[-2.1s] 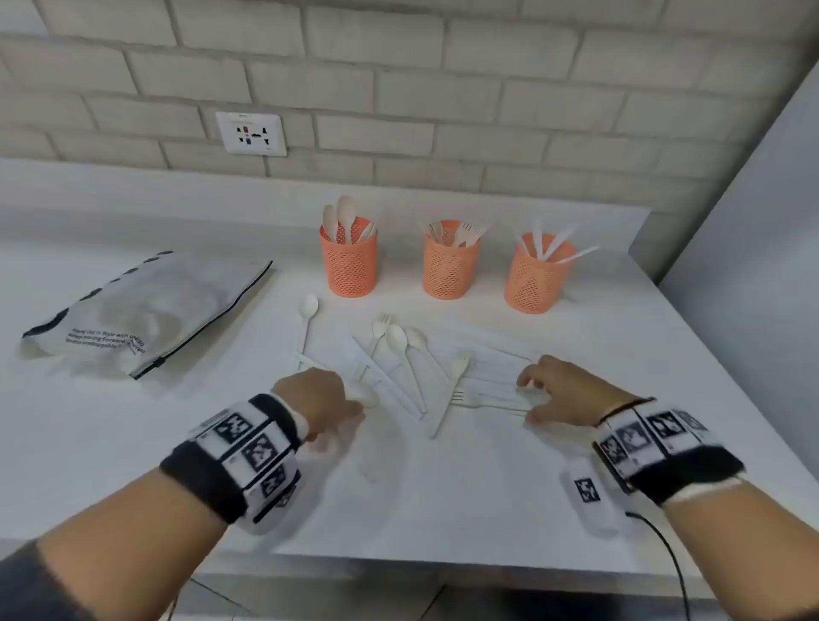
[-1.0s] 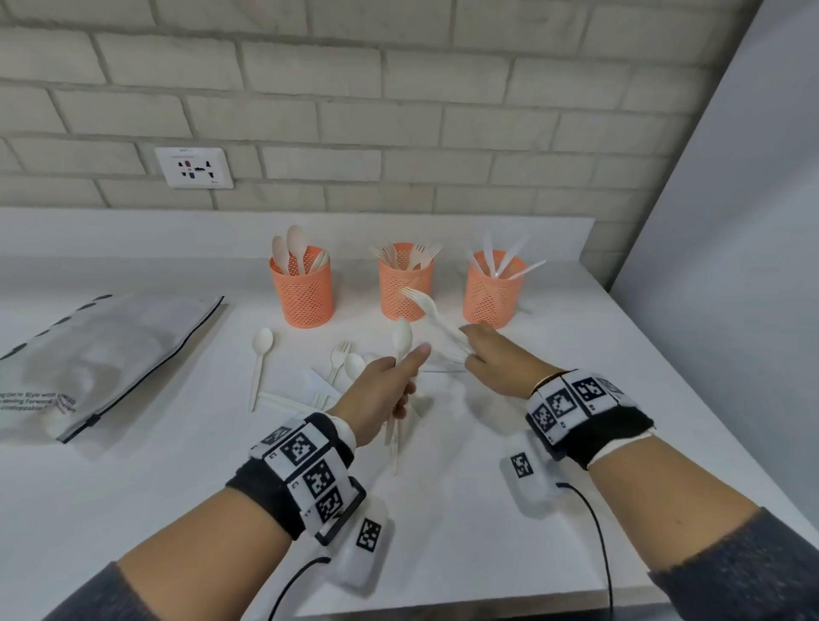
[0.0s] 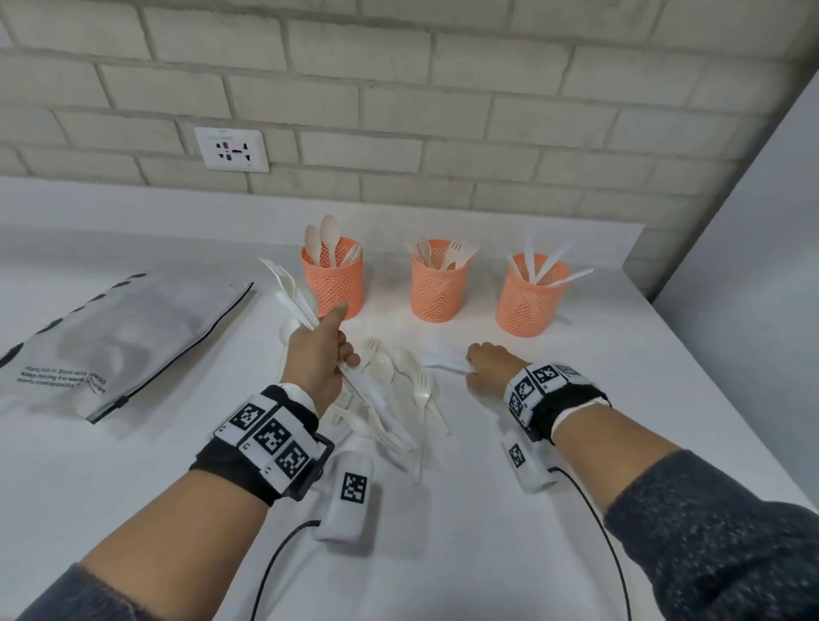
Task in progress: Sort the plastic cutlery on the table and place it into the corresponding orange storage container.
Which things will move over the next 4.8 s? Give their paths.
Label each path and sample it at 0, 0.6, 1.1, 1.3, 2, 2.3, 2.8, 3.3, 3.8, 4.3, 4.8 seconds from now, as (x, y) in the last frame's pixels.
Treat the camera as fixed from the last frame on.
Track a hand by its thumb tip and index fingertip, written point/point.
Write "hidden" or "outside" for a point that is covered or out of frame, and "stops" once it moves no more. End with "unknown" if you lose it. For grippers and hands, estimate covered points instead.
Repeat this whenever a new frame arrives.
bunch of white plastic cutlery: (322, 339) (342, 319) (271, 308) (255, 318) (215, 300) (254, 310) (278, 317) (265, 321) (257, 342) (312, 330) (397, 315)
left hand: (346, 304)/(341, 321) (370, 287)/(378, 313) (288, 284)/(308, 302) (271, 287)/(273, 301) (246, 278)/(242, 290) (291, 314)/(288, 324) (310, 331)/(306, 332) (301, 327)/(301, 328) (295, 345)/(295, 348) (357, 333)/(345, 341) (420, 298)/(435, 305)
right hand: (476, 370)/(474, 361) (352, 332)/(348, 319) (313, 309)/(311, 319) (305, 277)/(291, 263) (307, 376)/(317, 363) (331, 352)/(327, 333) (376, 342)/(401, 311) (319, 428)/(391, 389) (388, 400)/(399, 388) (421, 338)/(413, 321) (400, 321)/(382, 318)

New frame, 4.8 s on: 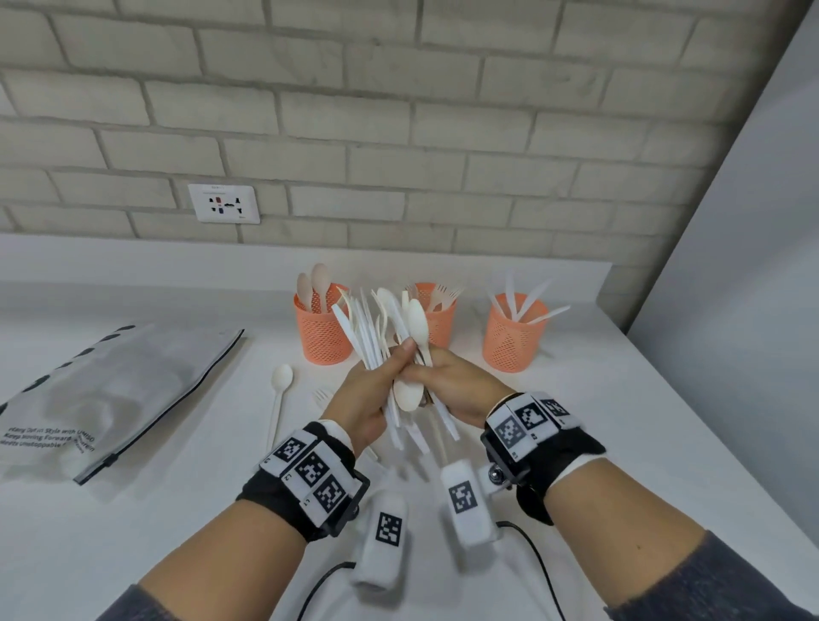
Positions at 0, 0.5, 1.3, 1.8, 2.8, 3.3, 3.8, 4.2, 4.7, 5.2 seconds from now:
bunch of white plastic cutlery: (392, 359) (413, 342) (410, 337) (406, 339) (364, 337) (316, 326) (327, 328) (328, 326) (289, 322) (385, 330)
bunch of white plastic knives: hidden hidden hidden hidden (428, 316) (435, 357) (407, 358) (419, 377) (443, 384) (447, 339)
left hand: (412, 341)/(426, 347) (433, 330)/(445, 332) (442, 329)/(451, 324) (436, 338)/(444, 329) (398, 334)/(399, 325) (355, 313)/(352, 300) (366, 316)/(360, 299) (366, 316)/(354, 301) (326, 306)/(322, 302) (421, 327)/(416, 323)
right hand: (395, 364)/(377, 361) (413, 333)/(406, 325) (432, 285)/(408, 298) (429, 315)/(423, 296) (412, 323)/(417, 326) (433, 394)/(430, 383) (390, 368)/(392, 372) (401, 386)/(398, 381) (447, 389)/(447, 397) (443, 347)/(426, 332)

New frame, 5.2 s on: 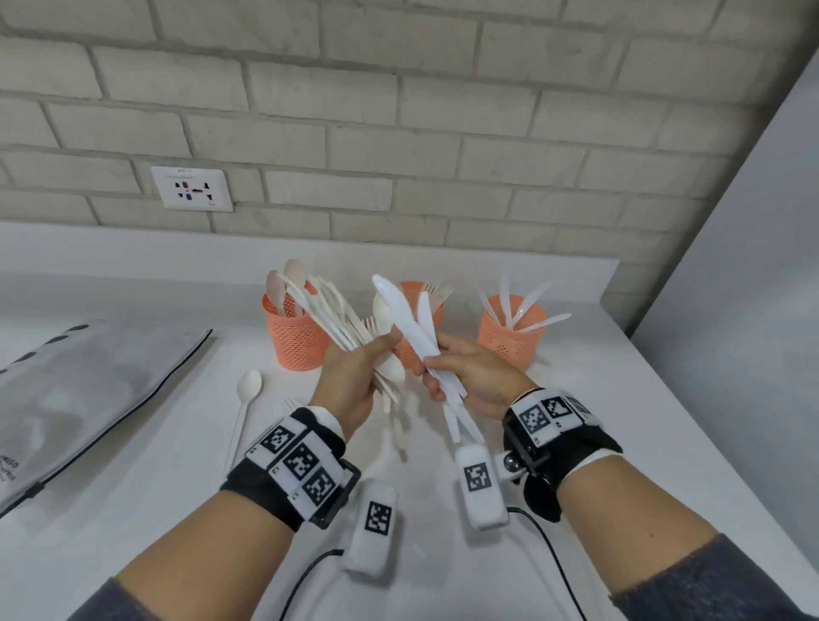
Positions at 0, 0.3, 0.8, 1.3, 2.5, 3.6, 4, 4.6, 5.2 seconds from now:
bunch of white plastic cutlery: (358, 339) (352, 328) (346, 321) (380, 333) (361, 328) (350, 339) (366, 351) (341, 346) (355, 341)
bunch of white plastic knives: (429, 352) (419, 347) (424, 344) (528, 245) (490, 301) stops
pair of white plastic knives: hidden hidden hidden hidden (368, 305) (388, 266) (365, 270) (435, 261) (433, 309)
left hand: (399, 338)/(395, 332) (397, 329)/(392, 329) (388, 312)/(387, 311) (419, 337)/(420, 326) (381, 338)/(406, 323) (376, 339)/(370, 324) (390, 376)/(381, 342) (366, 371)/(360, 329) (375, 360)/(372, 339)
right hand: (424, 361)/(404, 344) (411, 352)/(396, 341) (419, 365)/(402, 355) (515, 269)/(513, 252) (369, 311)/(372, 323) (387, 278)/(377, 289) (353, 298)/(369, 289) (414, 281)/(405, 276) (431, 311)/(417, 322)

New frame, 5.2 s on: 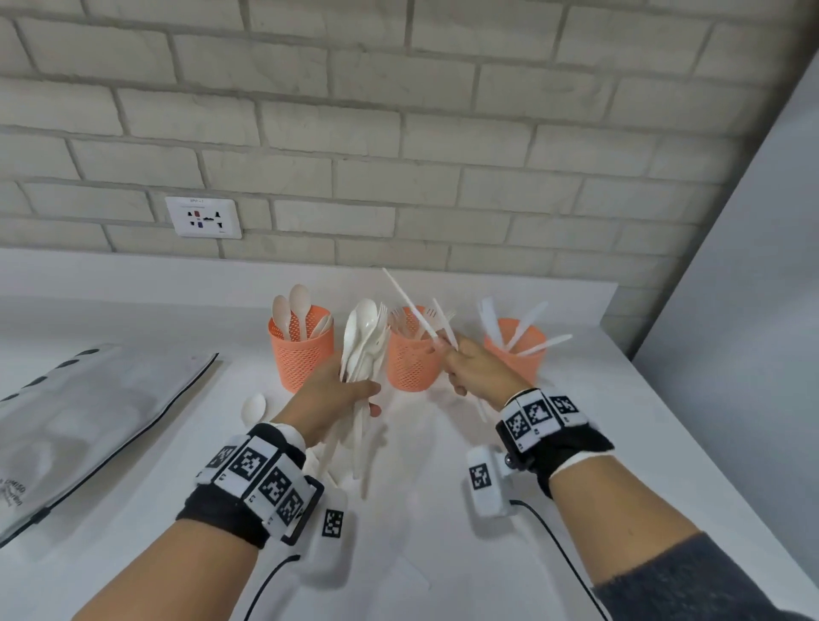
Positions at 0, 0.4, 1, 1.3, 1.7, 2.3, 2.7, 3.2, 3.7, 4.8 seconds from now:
bunch of white plastic cutlery: (360, 365) (382, 359) (378, 358) (374, 358) (357, 369) (358, 366) (358, 370) (351, 367) (347, 358) (307, 349)
pair of white plastic knives: (435, 333) (528, 246) (507, 321) hidden hidden hidden hidden hidden hidden hidden
bunch of white plastic forks: hidden hidden hidden hidden hidden hidden hidden (395, 293) (369, 295) (375, 372)
left hand: (379, 384)/(375, 363) (406, 366)/(403, 342) (400, 361)/(403, 336) (397, 358)/(406, 339) (378, 367)/(393, 350) (385, 386)/(393, 345) (387, 390)/(391, 359) (375, 385)/(373, 359) (376, 380)/(378, 368) (323, 322)/(333, 312)
right hand: (433, 335)/(420, 346) (520, 252)/(515, 262) (505, 283)/(513, 285) (414, 338)/(395, 333) (388, 375)/(372, 368) (359, 348)/(364, 358) (360, 340)/(365, 347) (383, 278)/(386, 281) (355, 303)/(343, 310) (347, 396)/(348, 384)

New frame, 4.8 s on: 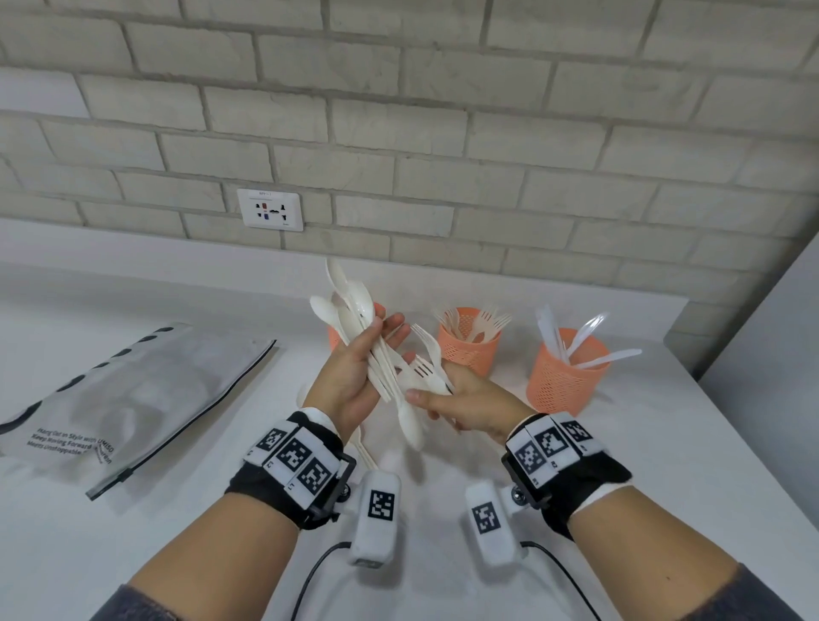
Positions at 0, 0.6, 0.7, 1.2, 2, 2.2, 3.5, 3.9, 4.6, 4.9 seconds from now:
bunch of white plastic cutlery: (366, 343) (368, 341) (367, 337) (364, 333) (335, 325) (290, 326) (413, 237) (354, 303) (358, 310) (358, 310)
white plastic spoon: (304, 409) (304, 409) (304, 409) (304, 409) (304, 409) (304, 409) (304, 409) (308, 406) (315, 399) (318, 396)
white plastic fork: (365, 452) (365, 452) (365, 452) (365, 452) (365, 452) (365, 452) (365, 452) (365, 452) (365, 452) (298, 459)
bunch of white plastic forks: (431, 371) (503, 267) (499, 268) (483, 326) stops
left hand: (383, 318)/(393, 308) (381, 314)/(386, 322) (380, 312)/(385, 319) (372, 302)/(379, 319) (345, 301)/(353, 310) (307, 300)/(310, 317) (355, 328)/(314, 281) (379, 340)/(328, 285) (317, 413)/(295, 416) (314, 408)/(307, 423)
right hand: (403, 393)/(404, 382) (495, 249)/(494, 241) (491, 248)/(493, 242) (459, 280)/(493, 241) (398, 369)/(392, 350) (419, 335)/(413, 323) (398, 234)/(411, 216) (367, 262)/(365, 256) (356, 396)/(367, 396) (376, 453)/(381, 451)

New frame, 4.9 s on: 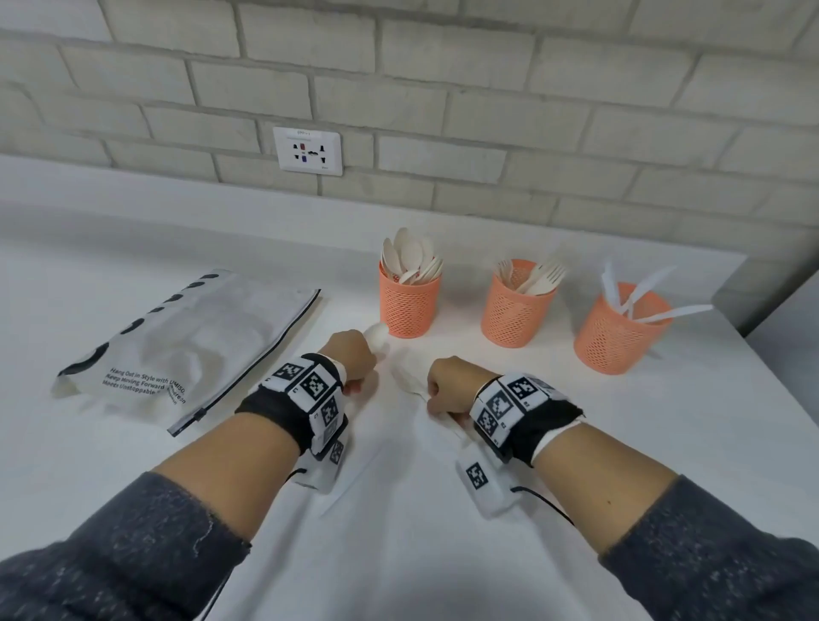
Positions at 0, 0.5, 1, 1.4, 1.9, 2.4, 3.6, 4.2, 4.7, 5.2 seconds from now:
white plastic spoon: (371, 346) (347, 354) (315, 359) (324, 365) (448, 343) (517, 310) (457, 305) stops
white plastic fork: (429, 399) (371, 379) (330, 358) (343, 361) (461, 336) (523, 302) (521, 271) hidden hidden hidden
bunch of white plastic forks: (540, 280) (540, 280) (540, 280) (540, 280) (540, 280) (540, 280) hidden (525, 251) (543, 232) (532, 260)
white plastic knife: (352, 480) (352, 480) (352, 480) (376, 442) (610, 294) (654, 274) (614, 279) (614, 279) hidden hidden
left hand: (368, 357)/(363, 371) (370, 330)/(372, 345) (344, 343)/(341, 345) (357, 350)/(355, 353) (466, 345)/(471, 339) (534, 312)/(549, 307) (465, 285)/(481, 293) stops
right hand: (433, 401)/(438, 400) (401, 396)/(421, 403) (408, 427)/(416, 427) (397, 446)/(405, 418) (597, 309)/(579, 315) (658, 252)/(663, 239) (525, 272)/(556, 236) (514, 257)/(520, 233) (558, 204)/(552, 217) (543, 251)/(540, 242)

